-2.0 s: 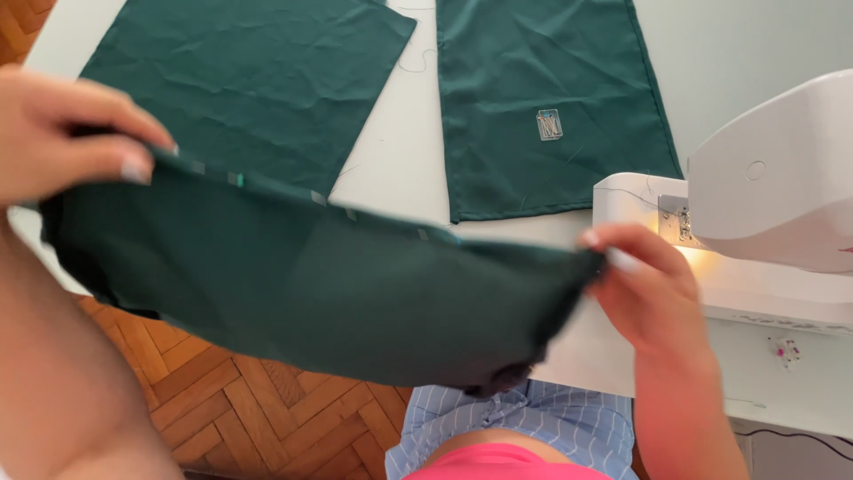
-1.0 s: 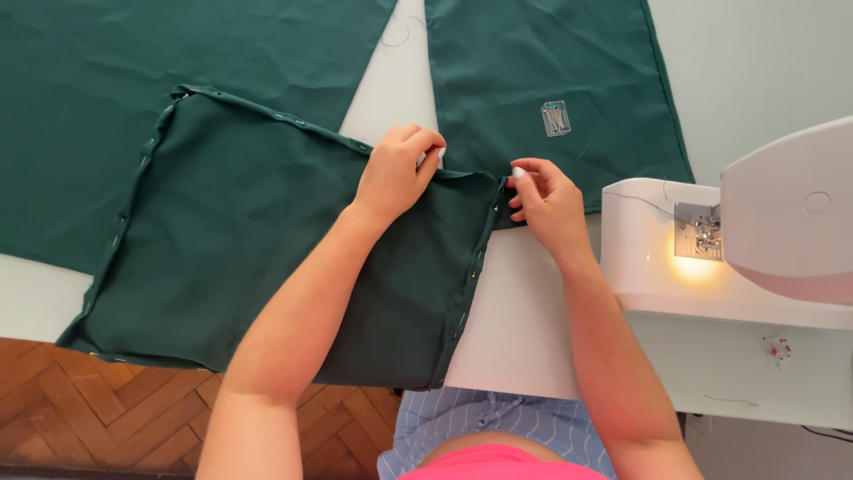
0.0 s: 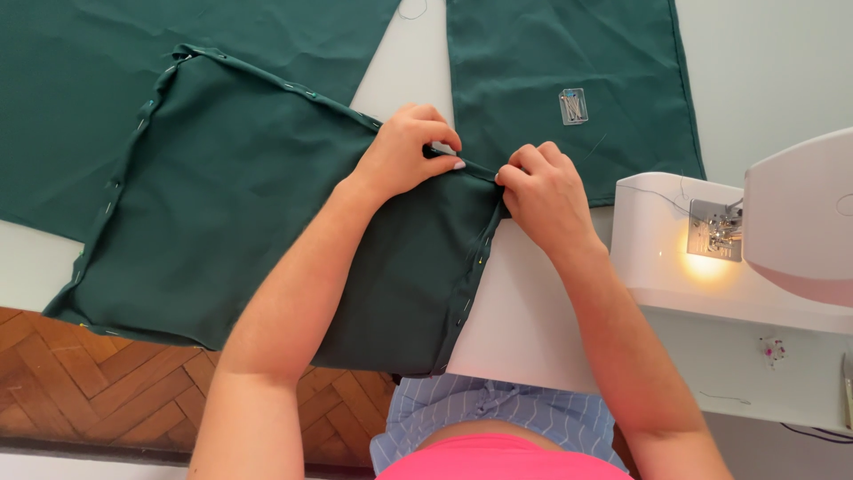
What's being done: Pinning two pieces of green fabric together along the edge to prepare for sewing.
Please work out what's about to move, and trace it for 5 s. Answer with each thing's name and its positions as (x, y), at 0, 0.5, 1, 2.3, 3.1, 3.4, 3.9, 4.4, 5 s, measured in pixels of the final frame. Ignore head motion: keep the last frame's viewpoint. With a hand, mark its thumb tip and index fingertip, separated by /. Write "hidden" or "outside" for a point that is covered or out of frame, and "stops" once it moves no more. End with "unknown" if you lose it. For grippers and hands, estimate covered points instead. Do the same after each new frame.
left hand: (453, 160)/(456, 149) (455, 161)/(458, 155) (441, 154)/(442, 159) (503, 243)/(490, 180) stops
right hand: (514, 180)/(508, 183) (499, 179)/(504, 169) (506, 183)/(507, 182) (608, 108)/(608, 103) (576, 111)/(589, 98) (587, 93)/(581, 93) (571, 101)/(570, 100) (572, 96)/(569, 88) (585, 83)/(589, 84)

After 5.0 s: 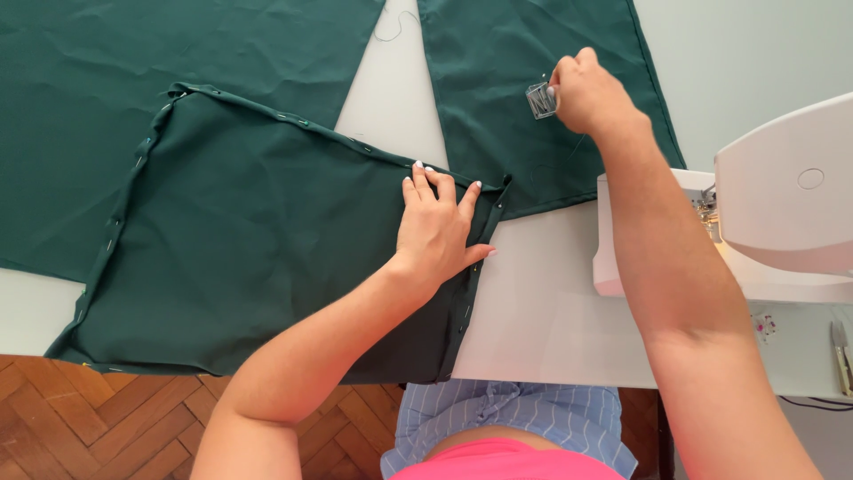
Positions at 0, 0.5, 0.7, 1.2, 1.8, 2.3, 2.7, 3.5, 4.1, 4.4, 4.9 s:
green fabric piece with pinned edges: (281, 240) (282, 239) (280, 239) (281, 240) (287, 240) (298, 243) stops
straight sewing pin: hidden (559, 80) (539, 108) (485, 182) (481, 189) (479, 186) (482, 186) (481, 189) (475, 195) (473, 193) (484, 190)
left hand: (492, 249)/(477, 184) (491, 249)/(476, 183) (495, 249)/(476, 182) (489, 231)/(474, 183) (453, 181)/(447, 166) (456, 177)/(451, 171) (464, 183)/(458, 181) (465, 181)/(465, 160) (464, 185)/(464, 163) (465, 187)/(466, 165) (479, 187)/(476, 164)
right hand: (556, 87)/(560, 87) (570, 87)/(552, 81) (561, 75)/(547, 57) (497, 184)/(486, 170) (493, 197)/(489, 177) (492, 197)/(489, 180) (488, 191)/(488, 180) (491, 194)/(490, 168) (484, 203)/(479, 197) (481, 201)/(482, 202) (494, 189)/(496, 189)

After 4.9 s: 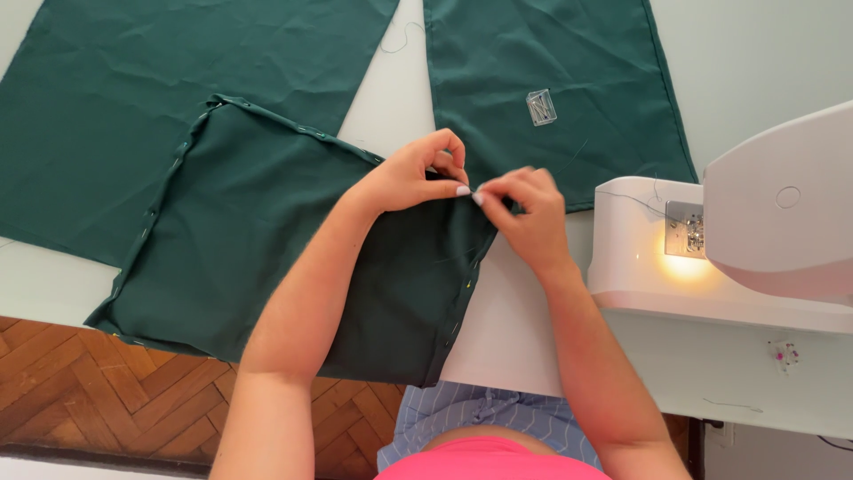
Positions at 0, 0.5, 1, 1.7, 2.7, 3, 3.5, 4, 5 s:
straight sewing pin: (469, 193) (469, 173) hidden hidden hidden hidden hidden hidden hidden
straight sewing pin: hidden hidden (484, 200) (484, 198) (543, 175) stops
left hand: (467, 191)/(464, 168) (460, 172)/(451, 154) (476, 187)/(482, 182) (479, 185)/(485, 182) (469, 187)/(468, 182) (474, 190)/(468, 179) (481, 183)/(476, 181) stops
right hand: (480, 193)/(481, 193) (511, 194)/(512, 164) (490, 192)/(506, 177) (489, 201)/(490, 202) (504, 202)/(521, 187) (481, 208)/(514, 181) (491, 190)/(508, 190) (515, 197)/(507, 180) (513, 193)/(508, 191)

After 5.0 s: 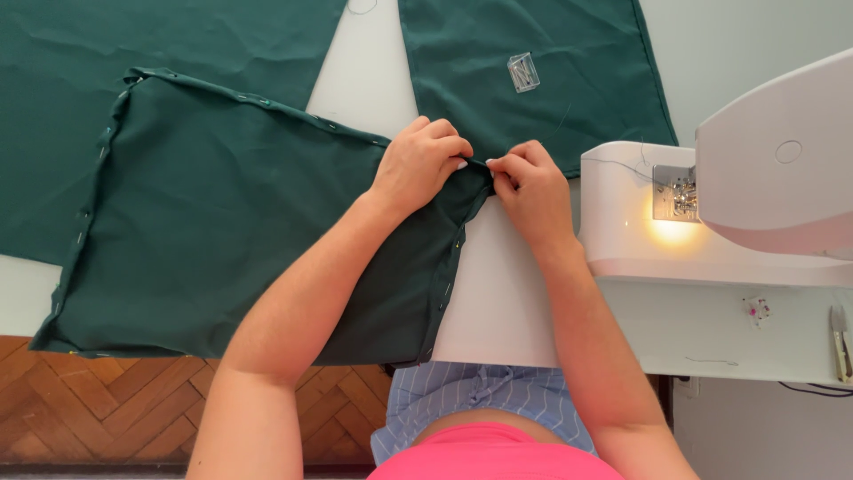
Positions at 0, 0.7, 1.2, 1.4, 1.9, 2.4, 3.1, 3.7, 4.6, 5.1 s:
left hand: (460, 158)/(460, 156) (469, 164)/(465, 170) (471, 171)/(464, 180) stops
right hand: (499, 168)/(494, 166) (510, 184)/(493, 177) (485, 192)/(493, 196) (484, 188)/(492, 191) (491, 187)/(495, 183) (495, 177)/(497, 181) (488, 174)/(492, 179) (502, 165)/(490, 168) (496, 176)/(494, 179) (499, 165)/(500, 179)

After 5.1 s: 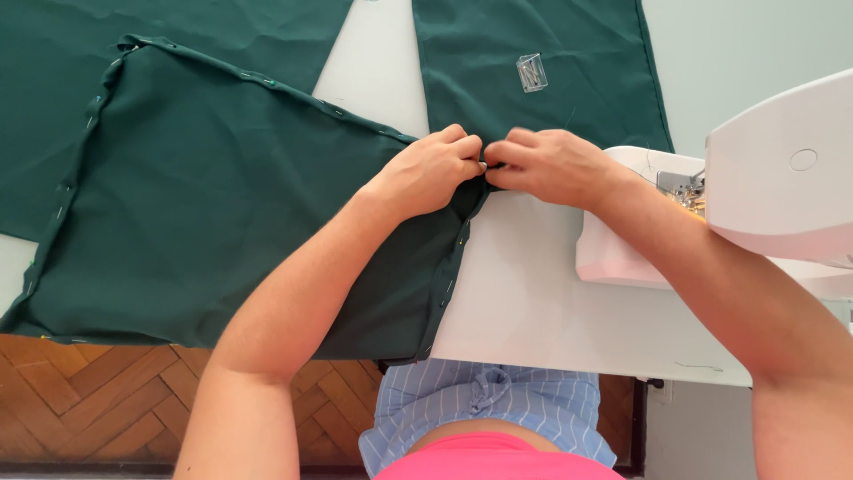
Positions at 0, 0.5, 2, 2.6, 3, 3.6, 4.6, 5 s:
green fabric piece with pinned edges: (248, 207) (248, 206) (271, 222) (306, 252) (322, 254) (484, 322) (531, 339) (522, 340)
left hand: (465, 167)/(467, 178) (465, 171)/(463, 179) (474, 151)/(482, 133) (475, 183)/(489, 152) (259, 87)/(234, 91) (517, 176)/(518, 99) (657, 268)/(685, 216) (639, 272)/(679, 236)
right hand: (503, 161)/(503, 175) (491, 164)/(495, 168) (496, 177)/(505, 175) (545, 201)/(549, 188) (551, 264)/(543, 253) (617, 282)/(626, 236) (658, 252)/(674, 238) (654, 251)/(648, 241)

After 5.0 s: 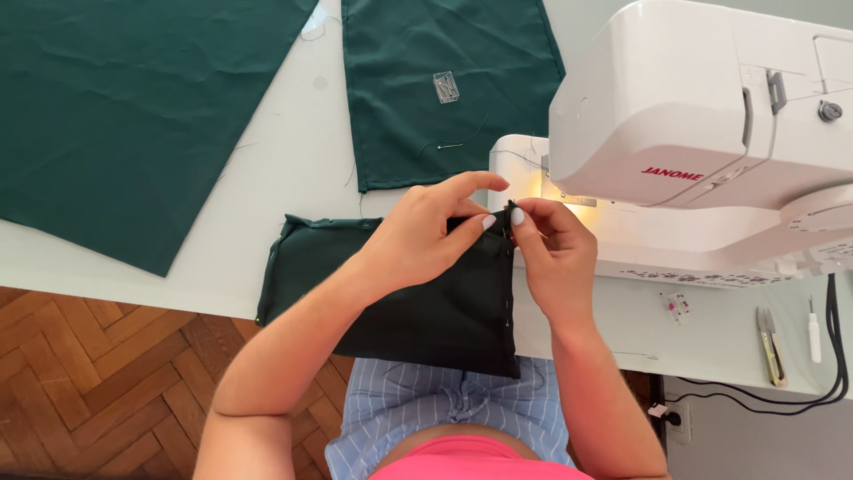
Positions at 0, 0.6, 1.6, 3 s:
green fabric piece with pinned edges: (391, 293) (386, 297) (396, 289) (420, 296)
left hand: (476, 221)/(505, 186) (485, 213)/(491, 190) (467, 175)/(471, 171) (535, 233)/(531, 185)
right hand: (519, 216)/(514, 208) (505, 216)/(511, 212) (498, 234)/(500, 227) (549, 239)/(556, 231)

